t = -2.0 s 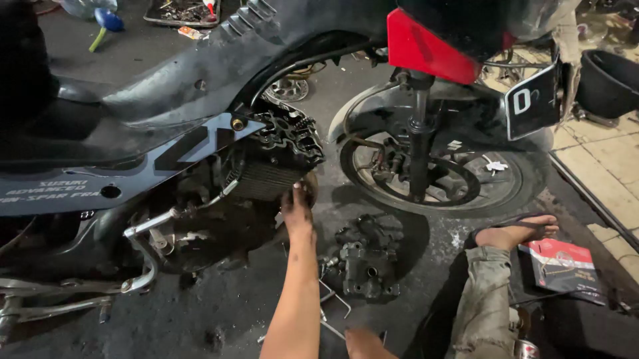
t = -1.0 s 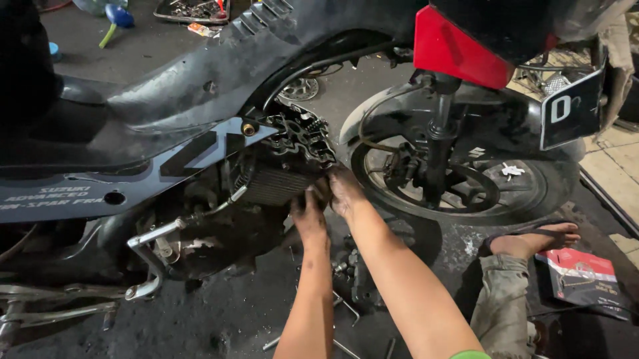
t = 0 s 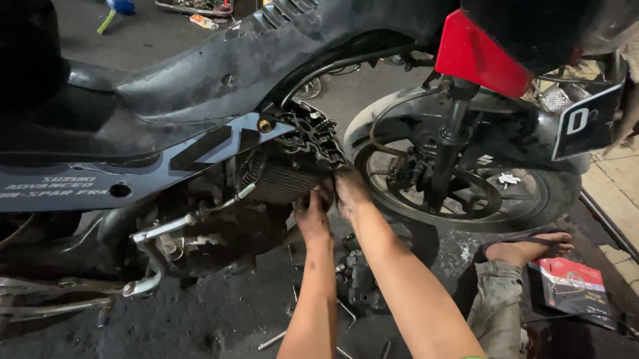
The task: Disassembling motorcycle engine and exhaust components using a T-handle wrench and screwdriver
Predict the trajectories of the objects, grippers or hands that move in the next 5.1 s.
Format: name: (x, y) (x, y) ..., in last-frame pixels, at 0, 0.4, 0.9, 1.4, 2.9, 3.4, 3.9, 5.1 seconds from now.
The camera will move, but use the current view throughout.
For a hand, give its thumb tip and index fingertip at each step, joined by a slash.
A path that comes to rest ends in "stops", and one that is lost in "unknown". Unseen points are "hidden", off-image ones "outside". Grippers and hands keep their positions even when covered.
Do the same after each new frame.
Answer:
left hand: (317, 187)/(315, 187) (314, 185)/(310, 185) (319, 188)/(317, 189) (319, 186)/(309, 186) (323, 213)/(332, 216) (319, 254)/(327, 257) (305, 255)/(316, 258) (320, 204)/(322, 205)
right hand: (335, 172)/(330, 166) (337, 172)/(327, 170) (333, 172)/(328, 163) (334, 171)/(328, 166) (340, 159)/(338, 153) (341, 161)/(343, 156) (343, 166)/(336, 157) (335, 164)/(331, 155)

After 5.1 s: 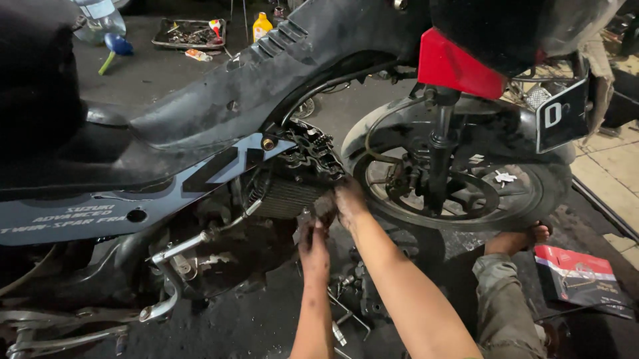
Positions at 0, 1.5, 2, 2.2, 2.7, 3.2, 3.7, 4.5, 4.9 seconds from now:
left hand: (319, 223)/(322, 224) (312, 211)/(319, 210) (312, 209)/(319, 211) (313, 214)/(314, 209) (311, 210)/(316, 212) (313, 211)/(319, 212) (313, 215)/(317, 214) stops
right hand: (330, 183)/(326, 175) (329, 188)/(325, 183) (334, 180)/(329, 179) (336, 182)/(335, 180) (332, 187)/(332, 180) (340, 193)/(340, 179) (336, 188)/(334, 181) (336, 191)/(335, 180) (340, 182)/(340, 178)

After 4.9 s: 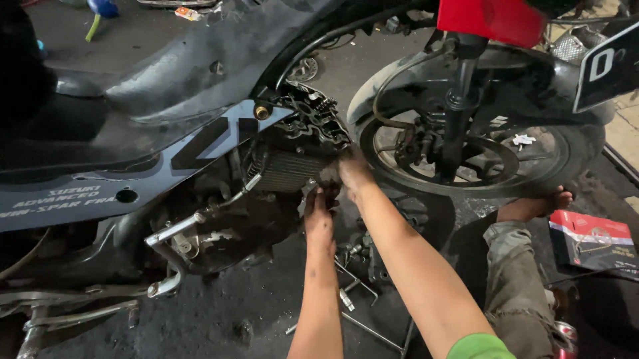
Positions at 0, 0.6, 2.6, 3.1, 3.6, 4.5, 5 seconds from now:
long steel T-handle socket wrench: (372, 332) (372, 332) (372, 332) (367, 345) outside outside hidden
left hand: (318, 189)/(323, 186) (318, 192)/(324, 187) (315, 261)/(315, 267) (339, 248)/(340, 248) (348, 295)/(352, 274) outside outside
right hand: (342, 151)/(343, 146) (342, 161)/(342, 145) (388, 235)/(370, 238) (372, 286)/(371, 296) (381, 266)/(382, 267) (340, 238)/(341, 226) unknown

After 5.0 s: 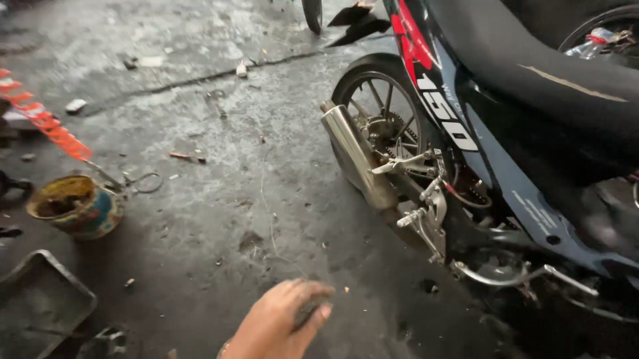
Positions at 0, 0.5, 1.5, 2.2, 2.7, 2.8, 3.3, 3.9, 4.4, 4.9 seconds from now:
long steel T-handle socket wrench: hidden hidden (347, 184) (340, 162) (345, 173) (336, 173) (340, 168) (338, 174) (333, 167) (334, 168)
left hand: (323, 312)/(328, 293) (306, 223)/(312, 218) (304, 203)/(307, 192) (310, 189)/(317, 184) (295, 187)/(299, 197) (294, 180)/(298, 187) (301, 186)/(306, 181) (303, 193)/(300, 201) (298, 200)/(300, 210) (295, 204)/(293, 207)

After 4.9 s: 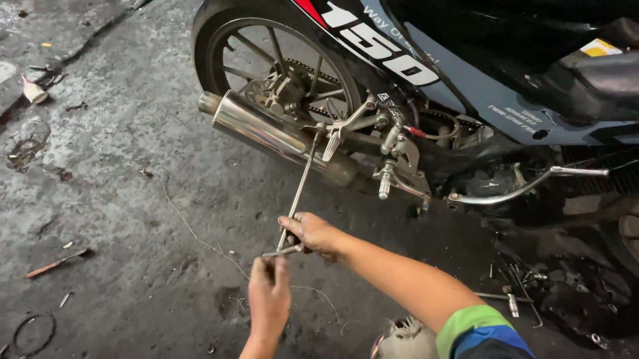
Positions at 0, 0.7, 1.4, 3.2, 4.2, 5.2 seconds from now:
steel T-handle socket wrench with dark handle: (496, 297) hidden hidden (482, 300) (328, 215) (284, 150)
left hand: (280, 260)/(279, 264) (284, 238)/(281, 229) (289, 237)/(285, 235) unknown
right hand: (282, 220)/(285, 233) (309, 111)/(317, 112) (314, 114)/(332, 123) (501, 306)/(507, 308) (339, 156)/(353, 154) (305, 174)/(310, 176)

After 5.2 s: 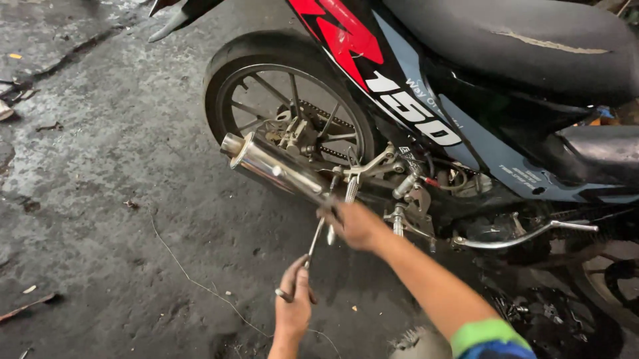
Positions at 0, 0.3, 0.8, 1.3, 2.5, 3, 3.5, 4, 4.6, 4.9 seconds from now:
steel T-handle socket wrench with dark handle: (308, 193) (305, 113) (325, 132) (318, 136) (307, 137) (308, 136) (326, 139) stops
left hand: (303, 274)/(306, 259) (318, 278)/(314, 256) (310, 277)/(308, 257) (306, 279)/(306, 264) (296, 278)/(304, 267) (297, 277)/(305, 266) (298, 275)/(305, 264) (315, 277)/(314, 267) (307, 300)/(295, 298) (294, 290)/(290, 297)
right hand: (325, 216)/(328, 217) (318, 127)/(324, 123) (331, 145)/(334, 149) (321, 151)/(329, 151) (314, 144)/(328, 153) (316, 140)/(325, 146) (333, 197)/(333, 197) (314, 323)/(317, 312) (312, 316)/(316, 312) (310, 313)/(311, 307)

